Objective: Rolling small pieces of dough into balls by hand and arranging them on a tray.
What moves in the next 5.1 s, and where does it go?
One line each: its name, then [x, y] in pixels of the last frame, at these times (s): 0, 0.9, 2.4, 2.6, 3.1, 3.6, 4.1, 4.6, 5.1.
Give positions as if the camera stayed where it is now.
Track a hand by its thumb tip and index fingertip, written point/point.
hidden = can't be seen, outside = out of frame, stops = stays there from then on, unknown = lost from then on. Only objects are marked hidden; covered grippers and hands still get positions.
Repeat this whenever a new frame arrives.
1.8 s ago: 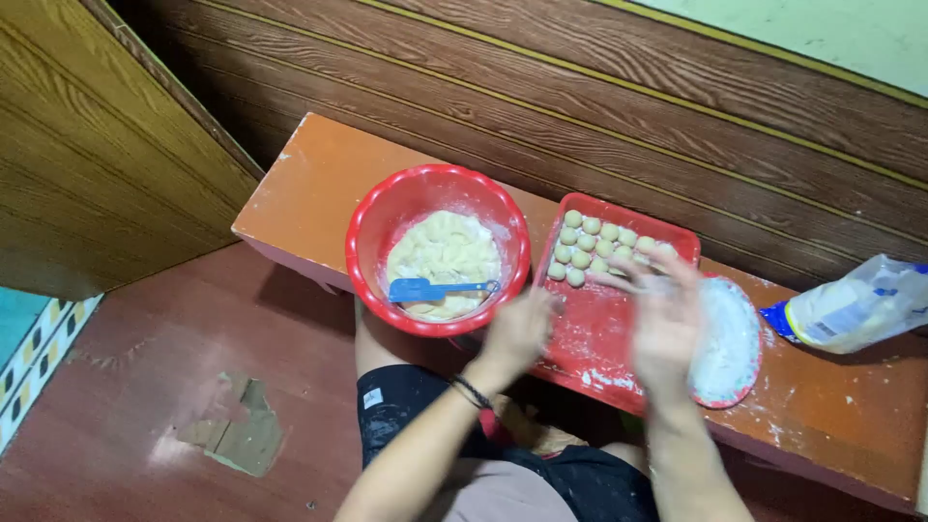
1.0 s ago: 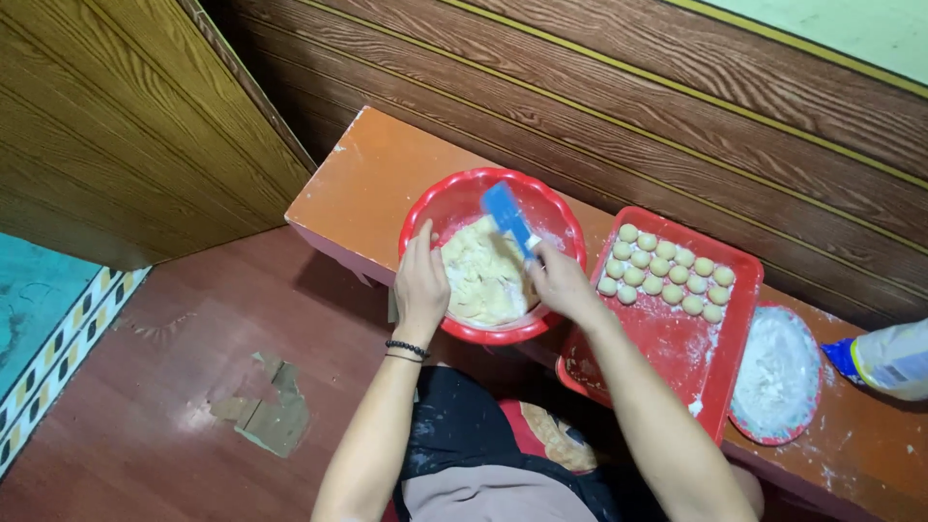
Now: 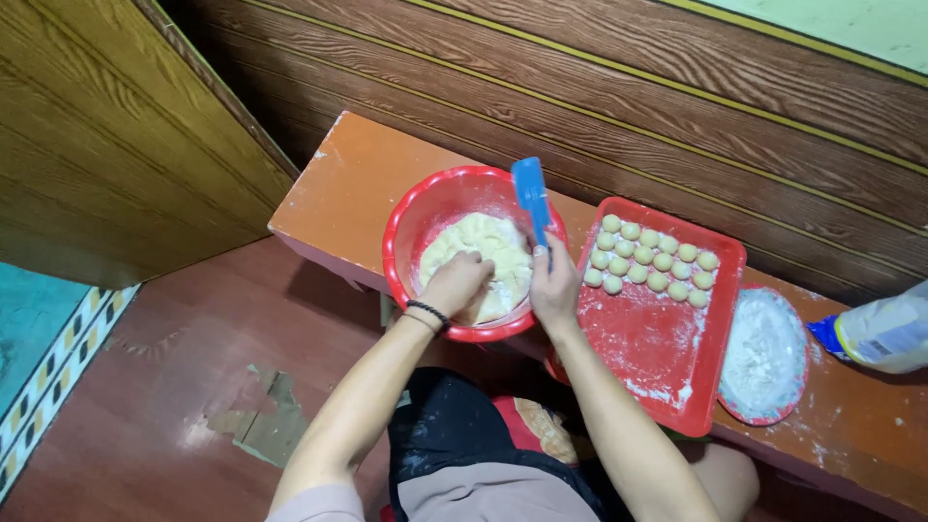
blue spatula: [535, 206] [601, 353] stops
oval plate of flour: [761, 355] [761, 355] [547, 298] [515, 289] [374, 276] [363, 287] [366, 286] [356, 289] [367, 292]
left hand: [483, 284]/[488, 271] [555, 312]/[561, 297] [508, 298]/[523, 288] [466, 293]/[488, 285] [308, 299]/[334, 291] [293, 313]/[323, 302] [298, 308]/[326, 299] [288, 314]/[316, 303] [299, 318]/[324, 308]
right hand: [538, 250]/[536, 233] [739, 402]/[758, 389] [578, 333]/[577, 298] [520, 325]/[514, 317] [485, 234]/[479, 232] [482, 226]/[477, 223] [469, 263]/[460, 260] [514, 238]/[507, 242] [453, 317]/[448, 310]

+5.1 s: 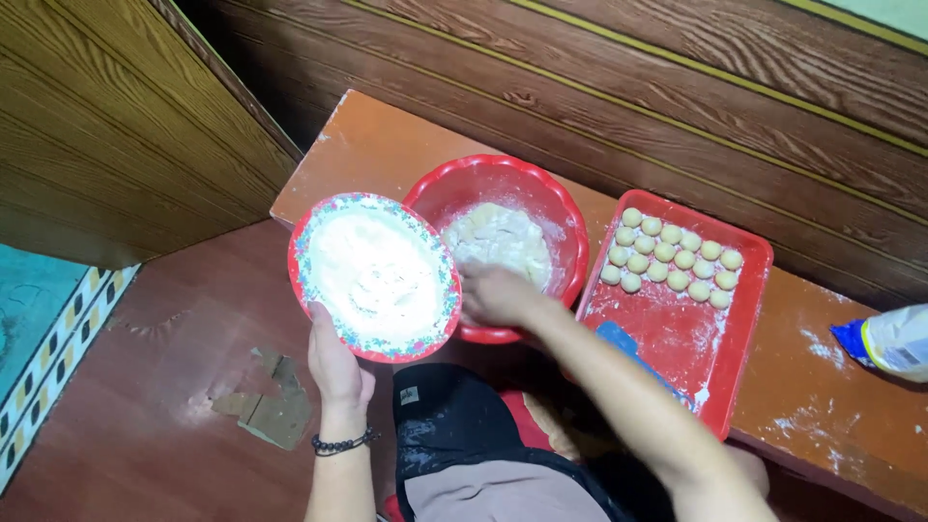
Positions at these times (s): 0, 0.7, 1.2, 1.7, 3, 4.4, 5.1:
oval plate of flour: [376, 277] [386, 265] [351, 265] [357, 274] [741, 328] [792, 358] [792, 358]
left hand: [307, 304]/[331, 294] [326, 288]/[348, 281] [289, 295]/[308, 283] [294, 299]/[316, 287] [697, 312]/[677, 298] [445, 229]/[442, 208] [447, 229]/[448, 212]
right hand: [464, 301]/[458, 294] [431, 286]/[426, 281] [458, 267]/[448, 268] [509, 224]/[506, 219] [804, 347]/[804, 327] [518, 290]/[520, 245] [524, 245]/[519, 237]

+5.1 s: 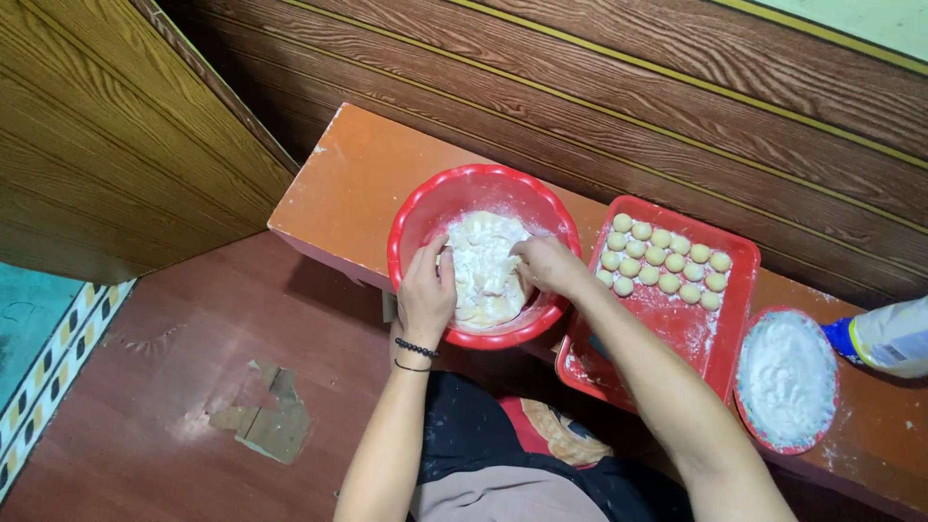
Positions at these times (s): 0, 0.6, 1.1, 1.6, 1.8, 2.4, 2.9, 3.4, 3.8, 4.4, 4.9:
blue spatula: [597, 345] [597, 345] [597, 345] [623, 353] [635, 328] [537, 273] [527, 273] [711, 321] [766, 386] [809, 408] [809, 408]
small piece of dough: hidden hidden hidden hidden hidden [499, 252] [492, 248] [530, 274] [559, 297] [603, 330] [638, 357]
left hand: [447, 254]/[448, 237] [453, 253]/[455, 237] [532, 273]/[535, 268] [504, 270]/[512, 253] [503, 264]/[509, 253] [504, 261]/[504, 250] [498, 255]/[497, 243] [517, 258]/[540, 263] [640, 324]/[636, 361] [689, 355]/[706, 352] [646, 333]/[650, 324]
right hand: [523, 265]/[518, 256] [522, 267]/[515, 238] [662, 365]/[648, 337] [644, 383]/[656, 370] [654, 360]/[666, 347] [549, 293]/[539, 272] [533, 298]/[515, 276] [738, 366]/[726, 337] [749, 435]/[764, 406] [703, 352]/[719, 310] [677, 354]/[688, 315]

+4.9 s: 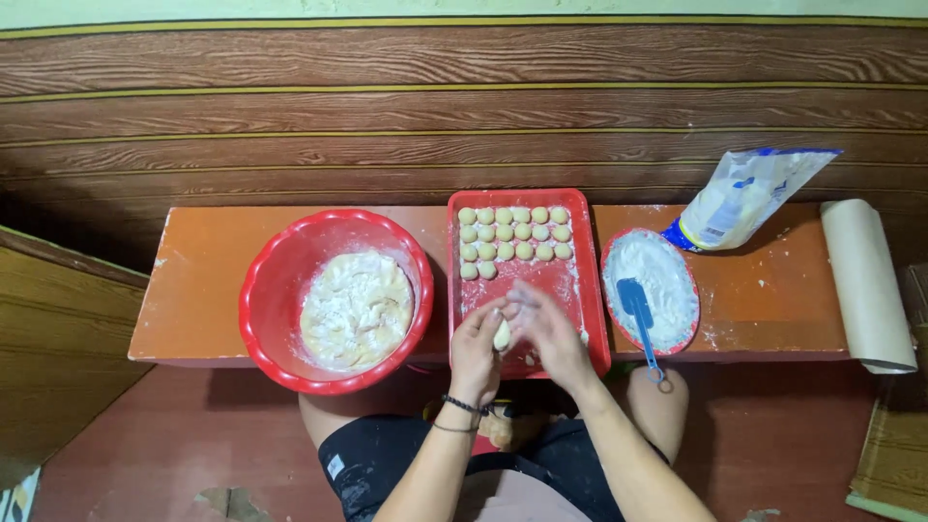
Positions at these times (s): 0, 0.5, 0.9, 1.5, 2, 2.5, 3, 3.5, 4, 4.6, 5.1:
blue spatula: [639, 319] [639, 319] [639, 319] [639, 319] [639, 319] [639, 319] [639, 319] [639, 319] [640, 307] [676, 304] [427, 311]
small piece of dough: [502, 335] [512, 332] [521, 336] [513, 338] [527, 326] [522, 333] [526, 338] [542, 309] [544, 302] [540, 310] hidden
left hand: [496, 312]/[502, 300] [520, 329]/[524, 309] [516, 330]/[526, 320] [510, 334]/[506, 328] [516, 330]/[518, 329] [527, 348]/[520, 339] [512, 348]/[510, 345] [489, 339]/[491, 323] [539, 318]/[536, 301] [539, 318]/[530, 310] [506, 332]/[507, 324]
right hand: [525, 319]/[519, 281] [538, 312]/[520, 297] [521, 341]/[521, 314] [521, 342]/[518, 331] [523, 311]/[510, 318] [521, 311]/[504, 306] [534, 321]/[519, 325] [518, 346]/[526, 323] [649, 347]/[659, 336] [683, 341]/[692, 332] [471, 319]/[462, 307]

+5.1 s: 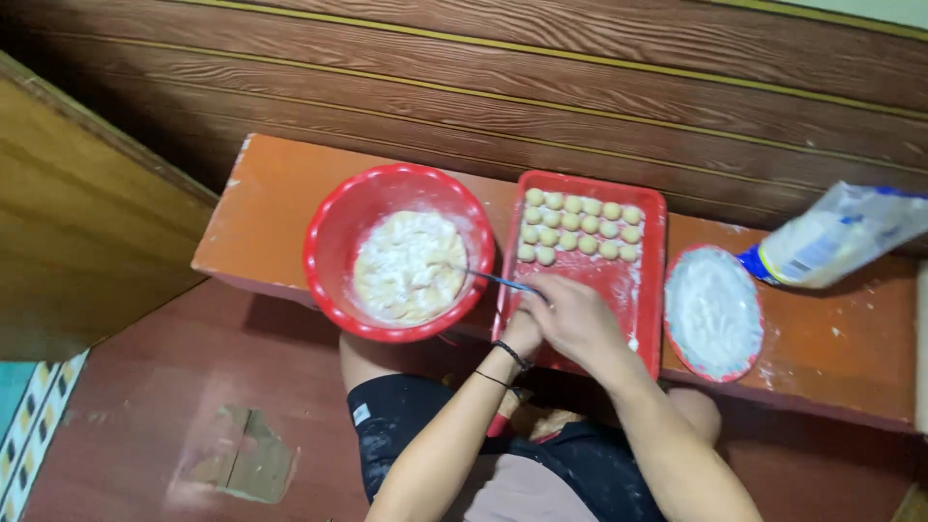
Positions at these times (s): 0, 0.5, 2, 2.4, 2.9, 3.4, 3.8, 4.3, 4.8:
blue spatula: [499, 280] [448, 245] [467, 271] stops
left hand: [554, 323]/[555, 315] [542, 325]/[546, 296] [521, 334]/[525, 324] [514, 336]/[520, 327] [511, 335]/[516, 325] [505, 335]/[508, 327] [506, 331]/[509, 323] [528, 327]/[532, 319] [524, 325]/[528, 317]
right hand: [532, 300]/[525, 286] [474, 251]/[469, 219] [631, 274]/[624, 261] [652, 270]/[645, 260] [582, 273]/[572, 268] [598, 283]/[587, 277] [584, 312]/[573, 307] [611, 318]/[598, 314] [617, 324]/[602, 299]

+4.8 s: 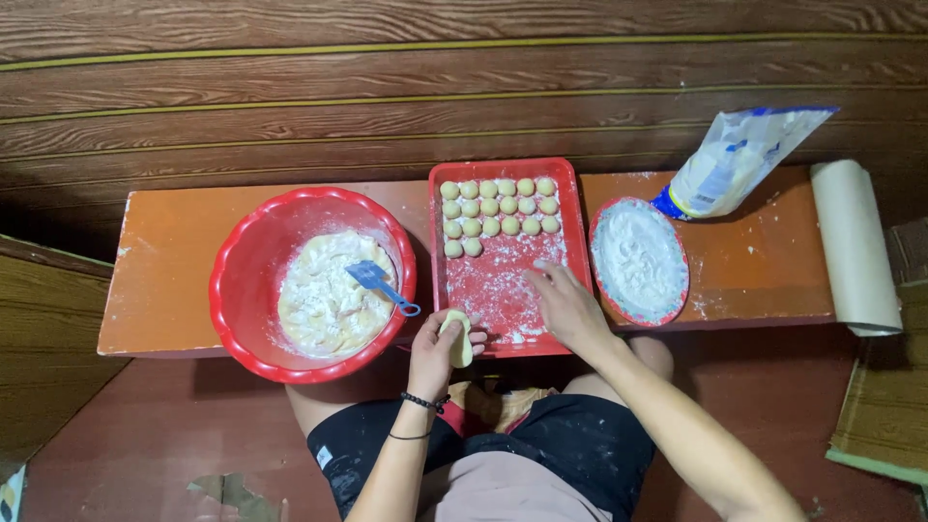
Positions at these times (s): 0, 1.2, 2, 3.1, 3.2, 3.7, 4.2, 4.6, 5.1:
small piece of dough: [457, 338] [505, 295] [506, 309] [511, 320] [511, 331] [493, 314] [519, 311] stops
left hand: [455, 321]/[458, 312] [500, 310]/[495, 304] [500, 306]/[502, 310] [498, 299]/[507, 308] [503, 300]/[509, 308] [485, 276]/[493, 278] [494, 309]/[494, 299] [513, 322]/[513, 313] [515, 323]/[510, 311]
right hand: [545, 296]/[525, 275] [512, 286]/[510, 274] [514, 304]/[496, 300] [515, 305]/[501, 296] [509, 314]/[494, 291] [509, 329]/[503, 335] [531, 301]/[533, 283] [538, 282]/[532, 275] [523, 294]/[515, 284]

